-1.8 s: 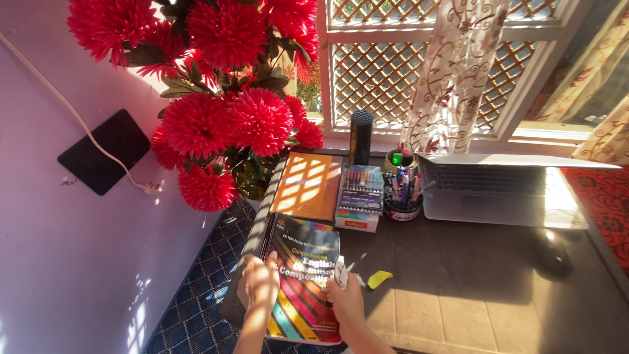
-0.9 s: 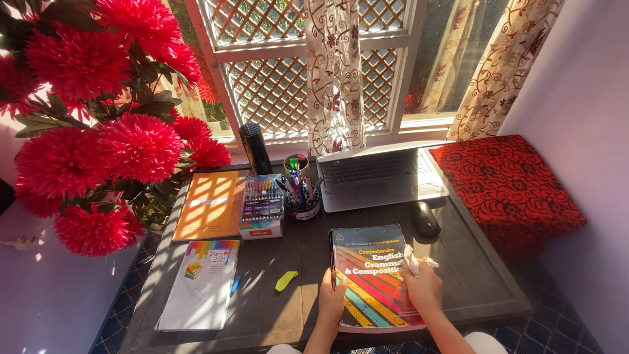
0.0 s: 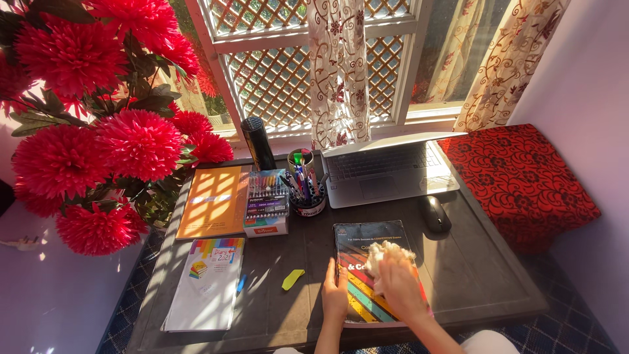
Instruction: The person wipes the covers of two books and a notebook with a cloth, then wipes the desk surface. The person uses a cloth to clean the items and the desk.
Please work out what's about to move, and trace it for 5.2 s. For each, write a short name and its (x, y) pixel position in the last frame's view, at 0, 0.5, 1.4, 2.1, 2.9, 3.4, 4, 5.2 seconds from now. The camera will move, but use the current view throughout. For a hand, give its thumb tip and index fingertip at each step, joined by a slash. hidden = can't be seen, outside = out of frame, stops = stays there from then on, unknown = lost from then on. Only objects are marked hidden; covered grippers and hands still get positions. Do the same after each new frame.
white cleaning cloth: (385, 257) (371, 231) (360, 233) (362, 288) (371, 223) (364, 277) (340, 237) (361, 283)
right hand: (379, 274)/(382, 260) (369, 243)/(375, 238) (360, 253)/(364, 249) (361, 314)/(356, 293) (370, 241)/(372, 226) (372, 298)/(374, 275) (345, 252)/(341, 239) (353, 312)/(355, 289)

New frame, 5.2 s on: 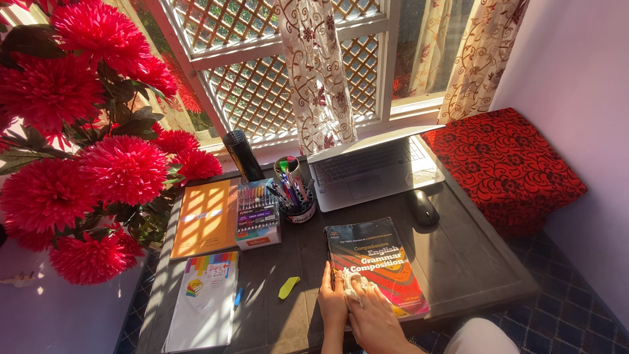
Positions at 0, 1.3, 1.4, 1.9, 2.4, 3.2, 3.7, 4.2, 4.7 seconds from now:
English grammar textbook: (374, 271) (374, 273) (371, 271) (373, 272) (372, 271) (371, 274) (373, 273) (375, 264) (384, 281)
white cleaning cloth: (355, 285) (356, 260) (342, 270) (383, 256) (372, 226) (384, 231) (354, 293) (355, 286) (435, 220)
left hand: (339, 273)/(329, 263) (320, 268)/(328, 262) (317, 270)/(328, 263) (324, 270)/(331, 265) (325, 269)/(328, 262) (326, 271)/(330, 264) (324, 271)/(328, 264) (321, 256)/(336, 256) (303, 271)/(335, 272)
right hand: (349, 315)/(349, 293) (352, 283)/(356, 263) (344, 305)/(344, 291) (380, 276)/(382, 257) (370, 245)/(371, 229) (377, 248)/(383, 230) (351, 348)/(350, 306) (367, 311)/(359, 278) (429, 232)/(425, 221)

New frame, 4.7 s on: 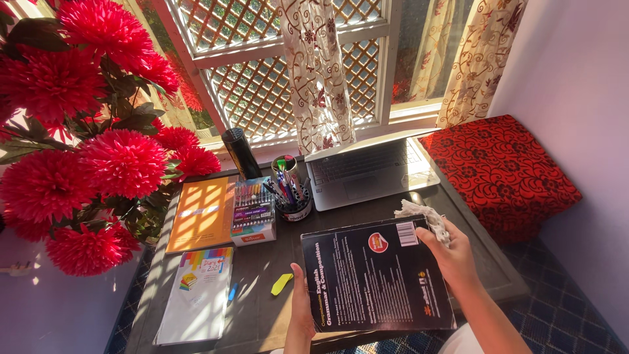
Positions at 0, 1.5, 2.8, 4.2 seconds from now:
white cleaning cloth: (425, 218) (397, 234) (383, 228) (386, 237)
left hand: (296, 267)/(328, 269) (326, 265)/(333, 281) (330, 266)/(330, 275) (314, 262)/(329, 274)
right hand: (419, 229)/(416, 219) (386, 249)/(394, 234) (377, 237)/(383, 221) (380, 255)/(385, 238)

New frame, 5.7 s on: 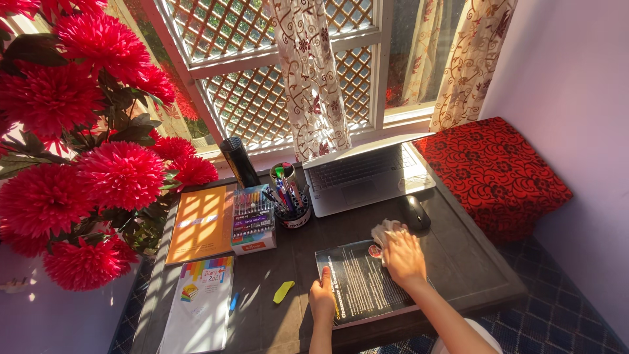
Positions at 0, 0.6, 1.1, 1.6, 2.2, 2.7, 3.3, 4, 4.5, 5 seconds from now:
white cleaning cloth: (388, 232) (361, 271) (350, 284) (395, 241) (346, 249) (350, 274) (394, 258) (391, 237) (337, 271) (391, 232)
left hand: (325, 268)/(331, 291) (318, 271)/(332, 285) (315, 269)/(334, 286) (314, 269)/(332, 283) (312, 270)/(334, 287) (312, 269)/(335, 288) (314, 271)/(335, 284) (312, 269)/(335, 288) (311, 270)/(337, 277) (315, 268)/(331, 277)
right hand: (384, 247)/(387, 231) (367, 300)/(369, 288) (347, 305)/(351, 290) (382, 257)/(392, 244) (351, 267)/(350, 252) (346, 294)/(351, 288) (385, 277)/(393, 268) (386, 254)/(393, 242) (333, 295)/(337, 278) (381, 243)/(389, 228)

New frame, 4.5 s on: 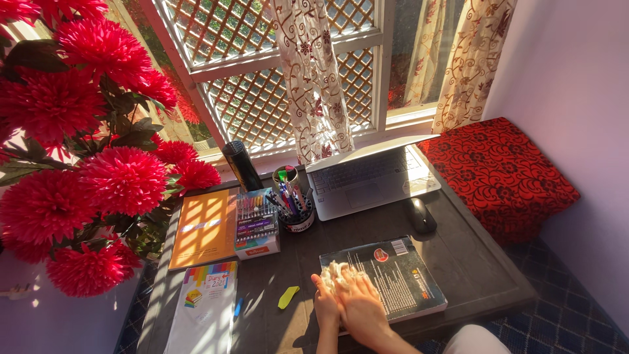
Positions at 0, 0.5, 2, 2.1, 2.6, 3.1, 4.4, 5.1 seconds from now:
English grammar textbook: (380, 282) (380, 282) (378, 284) (379, 284) (371, 281) (292, 279) (200, 222) (190, 224)
white cleaning cloth: (339, 275) (393, 235) (403, 263) (384, 276) (369, 294) (343, 257) (234, 218) (213, 232)
left hand: (314, 274)/(340, 281) (317, 272)/(333, 281) (332, 275)/(334, 284) (332, 275)/(335, 285) (328, 270)/(335, 281) (251, 263)/(262, 259) (197, 251)/(182, 240) (193, 254)/(177, 249)
right hand: (335, 299)/(339, 282) (383, 246)/(391, 231) (395, 286)/(403, 275) (371, 303)/(379, 287) (385, 314)/(370, 289) (328, 279)/(331, 266) (228, 232)/(238, 213) (216, 244)/(210, 228)

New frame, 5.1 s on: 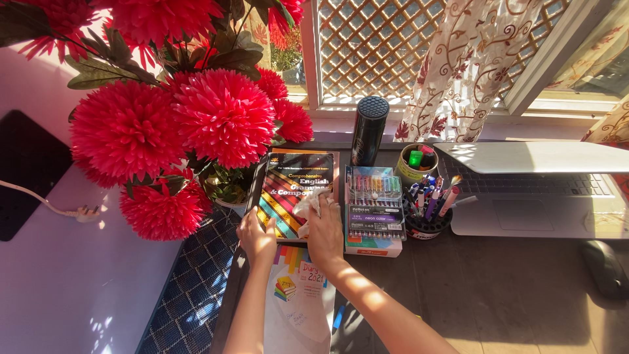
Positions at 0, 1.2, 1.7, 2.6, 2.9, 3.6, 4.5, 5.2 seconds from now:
English grammar textbook: (295, 196) (305, 216) stops
white cleaning cloth: (311, 207) (374, 297) (529, 327) outside (590, 347) (543, 311) (582, 269) (602, 305)
white diary with colorful stripes: (299, 300) (331, 323) (485, 351) (527, 339) (527, 345) outside (543, 345) (531, 345)
left hand: (272, 221)/(253, 209) (318, 303)/(308, 282) (426, 326)/(422, 303) (468, 322)/(470, 299) (465, 326)/(470, 301) (477, 325)/(494, 305) (479, 313)/(490, 300) (471, 322)/(481, 303)
right hand: (311, 224)/(308, 201) (368, 308)/(370, 296) (564, 310)/(527, 287) outside (607, 353)/(599, 327) (544, 348)/(547, 309) (577, 302)/(596, 266) (579, 347)/(611, 315)

